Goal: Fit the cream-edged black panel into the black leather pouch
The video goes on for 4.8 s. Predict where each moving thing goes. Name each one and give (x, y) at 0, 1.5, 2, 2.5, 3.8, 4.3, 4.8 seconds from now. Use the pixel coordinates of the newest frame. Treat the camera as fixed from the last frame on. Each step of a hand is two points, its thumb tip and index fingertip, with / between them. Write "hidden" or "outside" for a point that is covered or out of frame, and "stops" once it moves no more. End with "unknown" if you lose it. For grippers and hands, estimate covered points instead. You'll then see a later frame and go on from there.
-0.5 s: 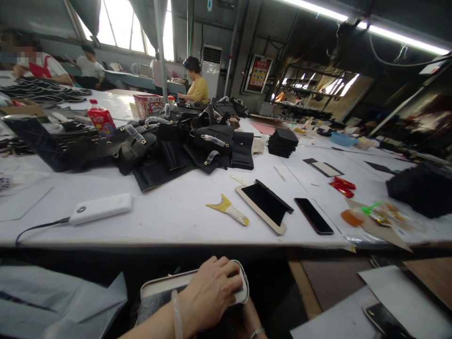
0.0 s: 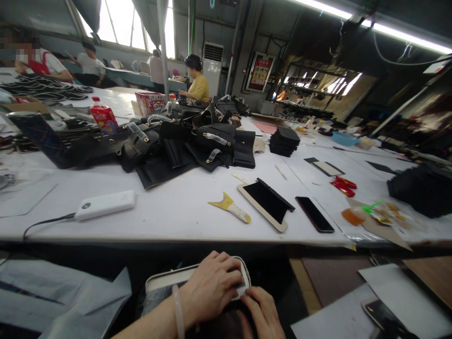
black leather pouch: (219, 325) (201, 331) (235, 311) hidden hidden hidden hidden
left hand: (242, 294)/(242, 287) (237, 296)/(244, 285) (242, 294)/(243, 288) (243, 296)/(243, 287) (243, 294)/(244, 287) (240, 302)/(242, 296) (241, 305)/(243, 294)
right hand: (245, 307)/(240, 299) (229, 311)/(224, 318) (254, 269)/(248, 269) unknown

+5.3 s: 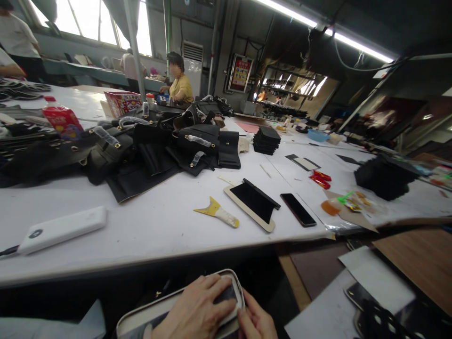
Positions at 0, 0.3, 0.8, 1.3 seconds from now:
right hand: (238, 304)/(231, 287) (235, 300)/(230, 282) (236, 290)/(228, 279) (239, 279)/(230, 282)

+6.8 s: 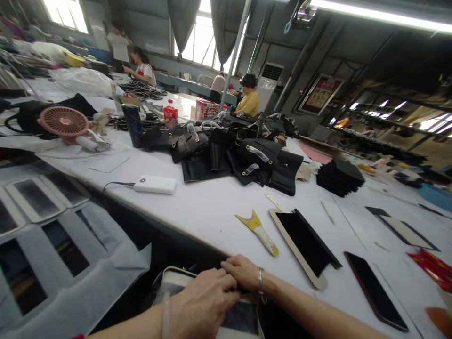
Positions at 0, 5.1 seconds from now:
cream-edged black panel: (208, 303) (169, 304)
black leather pouch: (161, 297) (132, 310)
left hand: (232, 315)/(235, 309) (196, 248)/(194, 255)
right hand: (219, 264)/(226, 280) (177, 282)/(171, 271)

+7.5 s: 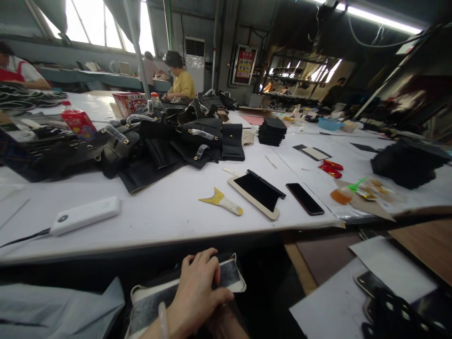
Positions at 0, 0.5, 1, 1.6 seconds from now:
black leather pouch: (205, 327) (199, 337) outside outside
left hand: (228, 302)/(217, 286) (230, 301)/(217, 282) (221, 302)/(211, 291) (168, 324)/(170, 334)

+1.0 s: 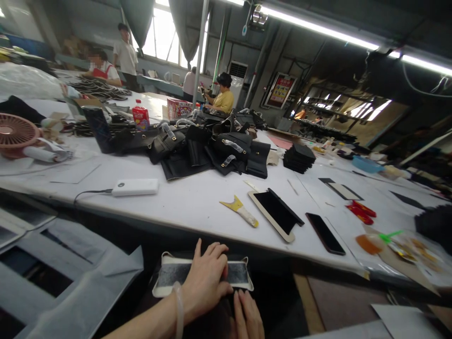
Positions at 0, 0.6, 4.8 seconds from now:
cream-edged black panel: (203, 275) (206, 275) (244, 274)
black leather pouch: (201, 315) (192, 313) (230, 273)
left hand: (231, 293)/(225, 279) (190, 288)/(191, 296) (247, 291)/(260, 279)

